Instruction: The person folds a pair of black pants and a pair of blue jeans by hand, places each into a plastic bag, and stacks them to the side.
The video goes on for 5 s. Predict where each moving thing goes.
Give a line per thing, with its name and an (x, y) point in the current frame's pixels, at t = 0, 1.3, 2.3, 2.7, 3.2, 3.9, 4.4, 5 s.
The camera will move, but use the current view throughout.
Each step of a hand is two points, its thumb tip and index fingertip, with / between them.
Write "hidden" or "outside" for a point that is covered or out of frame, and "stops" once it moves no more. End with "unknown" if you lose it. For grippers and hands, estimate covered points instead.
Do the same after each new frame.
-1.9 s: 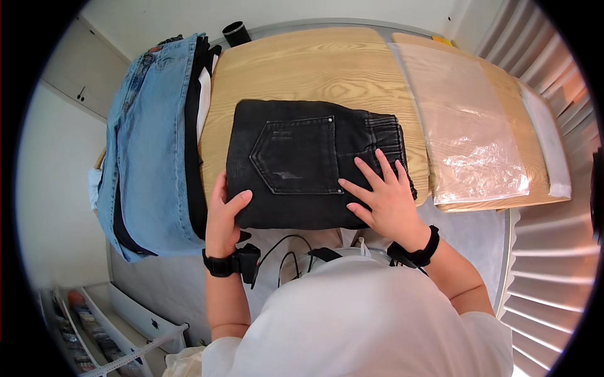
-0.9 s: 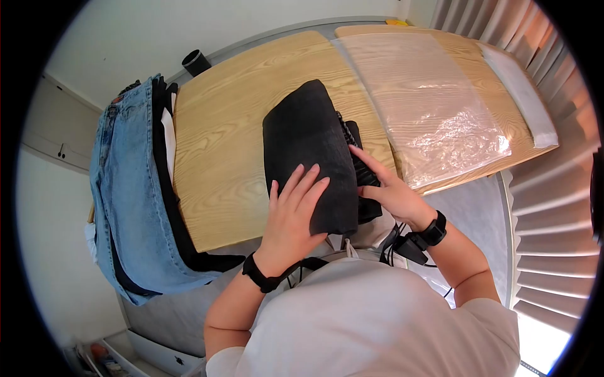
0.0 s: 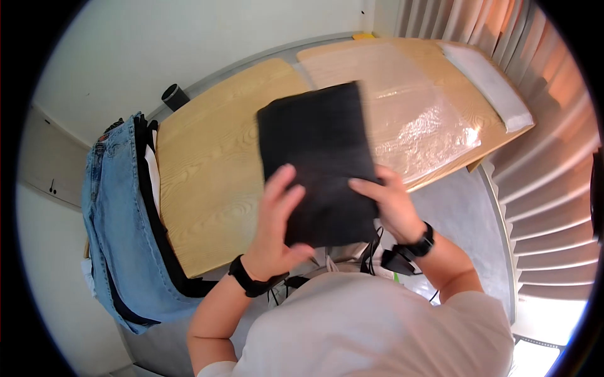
folded black pants: (319, 162) (452, 155) (416, 155) (408, 154) (343, 165) (291, 202) (254, 162) (228, 171)
clear plastic bag: (401, 108) (264, 144) (251, 145) (250, 145) (234, 151) (219, 134) (220, 143) (215, 159)
left hand: (320, 246)/(299, 183) (207, 178)/(198, 166) (260, 217)/(259, 211) (254, 215)/(260, 204) (240, 211)/(252, 175) (226, 216)/(225, 152) (237, 197)/(248, 143) (242, 232)/(241, 195)
right hand: (355, 180)/(348, 171) (472, 191)/(466, 177) (454, 188)/(450, 169) (451, 186)/(444, 170) (389, 194)/(388, 179) (320, 207)/(328, 189) (249, 138)/(259, 128) (239, 125)/(242, 115)

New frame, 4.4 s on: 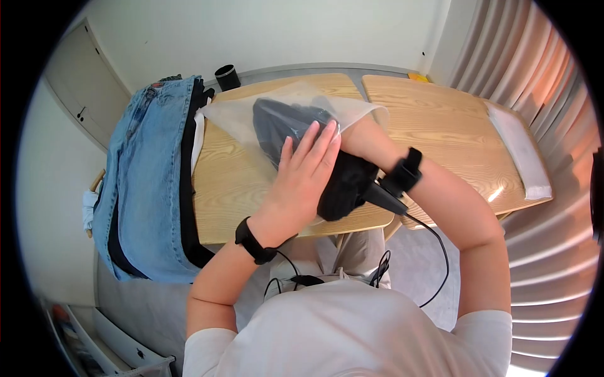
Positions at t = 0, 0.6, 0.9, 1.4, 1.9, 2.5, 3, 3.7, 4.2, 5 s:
folded black pants: (316, 156) (286, 156) (291, 158) (287, 160) (287, 158) (268, 135) (281, 115) (289, 120) (282, 117) (279, 119)
clear plastic bag: (293, 127) (278, 141) (287, 151) (287, 157) (287, 161) (283, 156) (298, 147) (299, 158) (294, 159) (296, 165)
left hand: (302, 177)/(336, 133) (286, 212)/(302, 178) (290, 240)/(322, 218) (283, 241)/(313, 222) (274, 240)/(298, 218) (312, 248)/(323, 226) (303, 255)/(318, 235) (245, 243)/(243, 226) (243, 251)/(245, 236) (244, 252)/(244, 234)
right hand: (323, 132)/(331, 127) (313, 119)/(316, 112) (331, 144)/(328, 129) (330, 167)/(327, 168) (320, 160)/(318, 164) (291, 135)/(287, 137) (298, 121)/(297, 122) (291, 141)/(292, 137) (290, 133)/(293, 134) (387, 183)/(383, 183)

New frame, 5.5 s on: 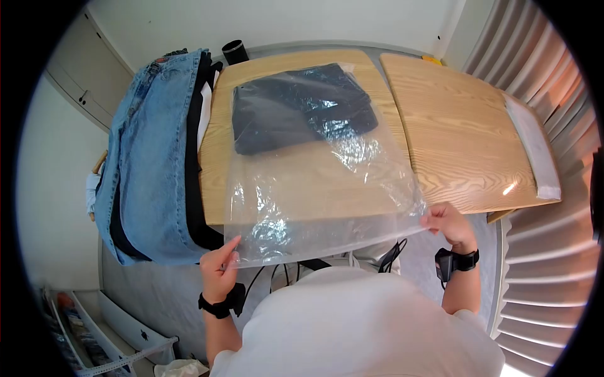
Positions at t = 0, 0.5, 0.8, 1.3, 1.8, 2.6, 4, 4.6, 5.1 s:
folded black pants: (302, 108) (304, 126) (307, 134) (307, 132) (318, 135) (315, 144) (329, 135) (332, 148) (334, 155)
clear plastic bag: (313, 160) (316, 179) (320, 186) (321, 174) (316, 79) (311, 97) (330, 170) (333, 184) (337, 146)
left hand: (233, 253)/(236, 236) (227, 272)/(232, 262) (220, 251)/(206, 219) (249, 212)/(262, 194) (173, 47)/(187, 43) (166, 43)/(200, 53) (244, 170)/(260, 168) (255, 206)/(272, 195) (252, 156)/(266, 192)
right hand: (420, 218)/(425, 226) (438, 232)/(437, 240) (424, 211)/(431, 190) (400, 190)/(391, 171) outside/(432, 7) (429, 99)/(426, 69) (439, 138)/(427, 132) (420, 190)/(411, 184) (420, 146)/(409, 159)

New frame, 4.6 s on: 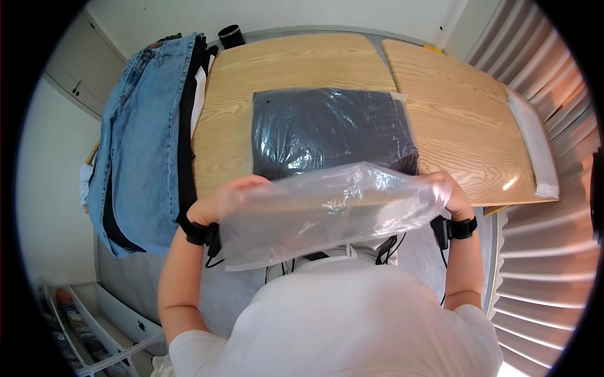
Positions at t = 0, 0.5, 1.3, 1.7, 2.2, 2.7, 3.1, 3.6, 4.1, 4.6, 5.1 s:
folded black pants: (332, 134) (334, 141) (343, 157) (340, 157) (340, 150) (340, 150) (340, 150) (340, 150) (340, 150) (343, 151) (347, 144)
clear plastic bag: (332, 172) (337, 132) (343, 153) (341, 152) (340, 147) (340, 147) (340, 147) (340, 147) (340, 147) (344, 148) (348, 140)
left hand: (251, 196)/(269, 183) (248, 142)/(262, 180) (248, 174)/(255, 189) (245, 176)/(251, 189) (317, 181)/(327, 144) (315, 181)/(325, 148) (304, 174)/(315, 141) (321, 185)/(329, 147) (320, 185)/(329, 146) (284, 210)/(287, 174) (242, 158)/(255, 124)
right hand: (423, 181)/(413, 174) (423, 136)/(411, 148) (447, 175)/(439, 178) (364, 160)/(367, 138) (351, 162)/(353, 136) (349, 163)/(352, 136) (387, 174)/(387, 148) (371, 155)/(374, 129) (371, 154)/(374, 130) (425, 179)/(426, 157) (454, 165)/(444, 130)

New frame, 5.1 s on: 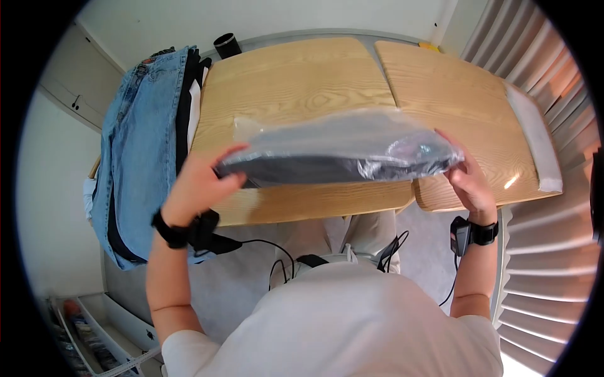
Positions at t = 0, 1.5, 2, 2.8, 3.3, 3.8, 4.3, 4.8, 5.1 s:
folded black pants: (338, 156) (318, 157) (318, 159) (315, 156) (315, 156) (318, 159) (331, 158) (328, 159) (349, 118)
clear plastic bag: (338, 151) (318, 160) (318, 162) (316, 157) (316, 157) (318, 160) (333, 162) (329, 161) (351, 121)
left hand: (234, 176)/(244, 141) (247, 194)/(243, 188) (248, 200)/(248, 201) (298, 196)/(305, 158) (298, 195)/(305, 158) (231, 173)/(236, 183) (254, 178)/(264, 177) (273, 194)/(271, 177) (297, 153)/(294, 128)
right hand: (449, 171)/(438, 135) (400, 171)/(395, 172) (392, 190)/(393, 176) (334, 174)/(331, 145) (336, 173)/(334, 143) (407, 172)/(415, 176) (448, 143)/(414, 151) (358, 156)/(344, 157) (389, 99)/(379, 97)

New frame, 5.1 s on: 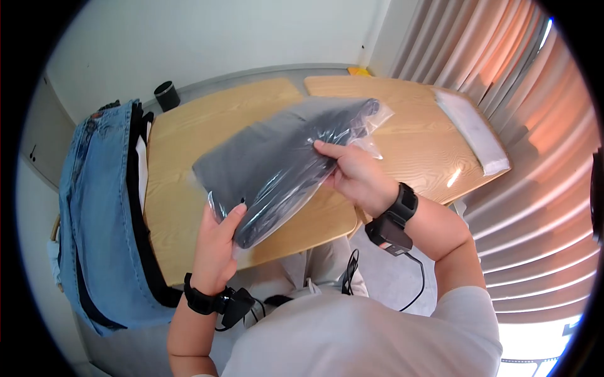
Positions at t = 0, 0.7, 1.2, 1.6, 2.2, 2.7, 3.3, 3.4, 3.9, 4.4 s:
folded black pants: (283, 165) (381, 93) (387, 85) stops
clear plastic bag: (286, 167) (382, 96) (388, 87) stops
light blue jeans: (102, 217) (102, 217) (102, 217) (95, 215) (99, 218) (136, 240) (146, 231) (147, 229) (147, 229) (132, 245)
left hand: (243, 205)/(236, 182) (265, 127)/(273, 134) (177, 168)/(178, 167) (129, 224)/(116, 222) (121, 230)/(120, 231) (213, 304)/(210, 302) (90, 158)/(86, 156) (93, 158)/(87, 156) (98, 158)/(89, 159) unknown
right hand: (318, 139)/(309, 138) (398, 101)/(395, 105) (404, 92)/(400, 98) (398, 120)/(395, 120) (245, 186)/(240, 184) (184, 230)/(188, 243) (199, 246)/(204, 245) (199, 245)/(204, 244) (193, 239)/(196, 243) (186, 196)/(193, 178)

